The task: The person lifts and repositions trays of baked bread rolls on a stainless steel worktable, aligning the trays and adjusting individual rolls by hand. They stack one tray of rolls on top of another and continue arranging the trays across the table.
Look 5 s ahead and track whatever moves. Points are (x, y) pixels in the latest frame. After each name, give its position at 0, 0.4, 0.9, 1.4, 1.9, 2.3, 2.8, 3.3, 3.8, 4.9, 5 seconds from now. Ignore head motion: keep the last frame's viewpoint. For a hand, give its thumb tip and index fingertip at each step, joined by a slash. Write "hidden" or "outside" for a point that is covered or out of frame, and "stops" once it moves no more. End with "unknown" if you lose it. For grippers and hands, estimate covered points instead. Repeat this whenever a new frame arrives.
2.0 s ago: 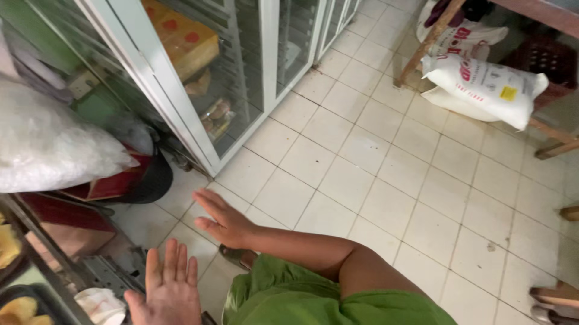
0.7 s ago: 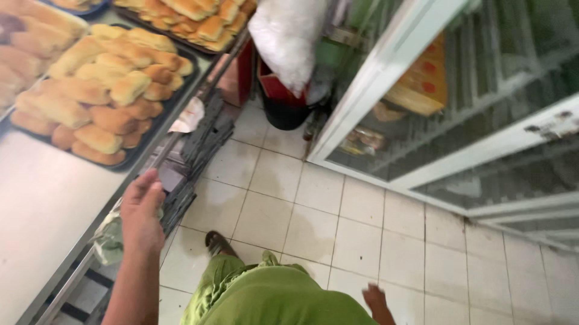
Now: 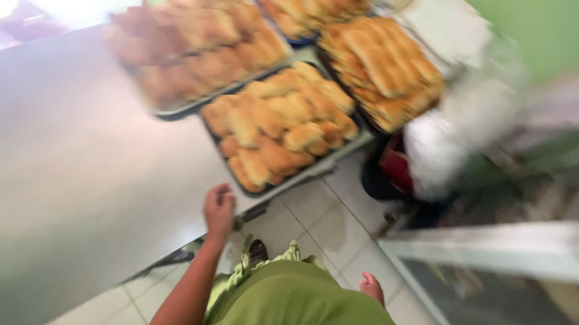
left hand: (229, 191)/(229, 184) (200, 186)/(193, 181) (235, 153)/(232, 154) (239, 149)/(233, 150) (236, 151)/(233, 152) (241, 154)/(235, 154) (250, 149)/(246, 147) (249, 152)/(247, 145) stops
right hand: (359, 270)/(364, 261) (368, 131)/(363, 130) (365, 114)/(358, 123) (358, 112)/(355, 125) (356, 114)/(355, 128) (353, 133)/(355, 129) (362, 115)/(365, 118) (364, 117)/(363, 124) (370, 119)/(362, 128) stops

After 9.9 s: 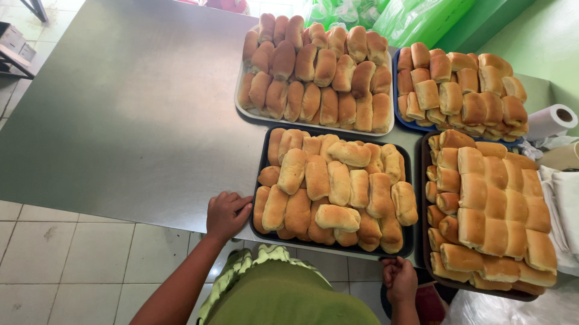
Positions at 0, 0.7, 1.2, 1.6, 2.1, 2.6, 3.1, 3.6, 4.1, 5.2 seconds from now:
left hand: (250, 205)/(252, 199) (245, 193)/(247, 186) (242, 184)/(247, 182) (241, 184)/(245, 182) (235, 183)/(239, 184) (237, 187)/(242, 182) (235, 184)/(243, 178) (230, 180)/(241, 174) (232, 180)/(243, 169) (240, 187)/(246, 180)
right hand: (402, 258)/(386, 262) (398, 263)/(406, 257) (391, 259)/(400, 250) (392, 264)/(401, 257) (399, 264)/(402, 247) (398, 259)/(393, 245) (419, 231)/(399, 226) (425, 239)/(403, 228) (441, 238)/(418, 227) (428, 234)/(414, 231)

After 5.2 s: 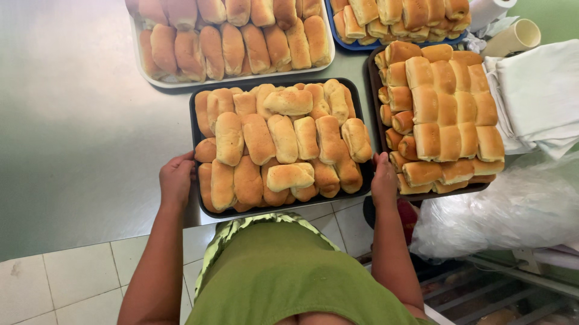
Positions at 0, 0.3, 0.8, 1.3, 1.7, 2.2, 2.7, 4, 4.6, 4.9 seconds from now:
black tray of oblong bread rolls: (280, 146) (278, 146) (268, 147) (272, 147) (277, 149) (288, 145) stops
left hand: (191, 162)/(196, 152) (192, 162)/(194, 152) (182, 166)/(185, 156) (167, 163)/(166, 152) (143, 174)/(137, 162) (146, 174)/(142, 164) (143, 175)/(140, 163) (159, 164)/(154, 155) (203, 149)/(203, 145) (217, 145)/(216, 140)
right hand: (385, 155)/(375, 154) (376, 160)/(379, 153) (357, 171)/(366, 159) (357, 173)/(365, 159) (350, 185)/(362, 163) (367, 198)/(367, 200) (426, 205)/(431, 195) (422, 200)/(427, 192) (384, 175)/(374, 180) (369, 172)/(362, 177)

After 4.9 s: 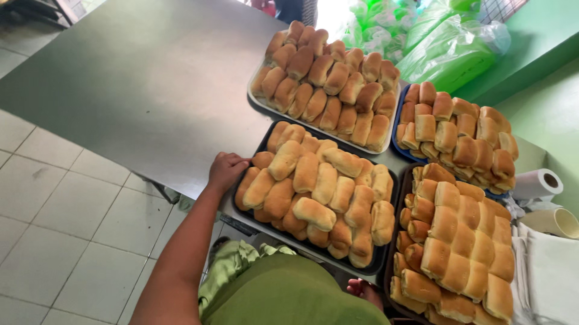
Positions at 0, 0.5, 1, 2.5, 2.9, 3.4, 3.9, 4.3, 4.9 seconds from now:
left hand: (247, 164)/(250, 160) (231, 164)/(237, 158) (217, 171)/(223, 166) (215, 185)/(220, 180) stops
right hand: (360, 271)/(351, 273) (377, 280)/(364, 275) (386, 289)/(381, 263) (379, 295)/(373, 280) (377, 294)/(372, 282) (377, 295)/(371, 280) (377, 294)/(374, 281) (377, 294)/(373, 281) (371, 293)/(371, 284)

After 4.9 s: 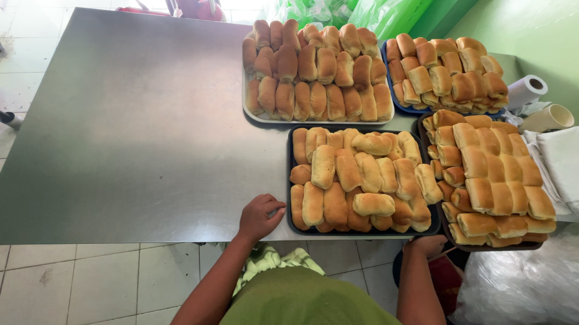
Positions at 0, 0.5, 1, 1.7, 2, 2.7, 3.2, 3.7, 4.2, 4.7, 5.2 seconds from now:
left hand: (283, 209)/(283, 206) (283, 211)/(283, 207) (284, 210)/(284, 208) (286, 213)/(285, 209) (291, 216)/(285, 208) (285, 211)/(285, 204) (287, 195)/(286, 195) (289, 195)/(287, 194) (290, 195)/(288, 194) (291, 195)/(288, 194) (283, 182)/(281, 181)
right hand: (446, 239)/(437, 231) (445, 239)/(437, 229) (447, 240)/(439, 231) (447, 240)/(439, 233) (447, 239)/(440, 232) (445, 237)/(435, 226) (445, 233)/(439, 232) (437, 242)/(425, 244) (434, 235)/(428, 227) (431, 233)/(430, 223) (422, 235)/(425, 222)

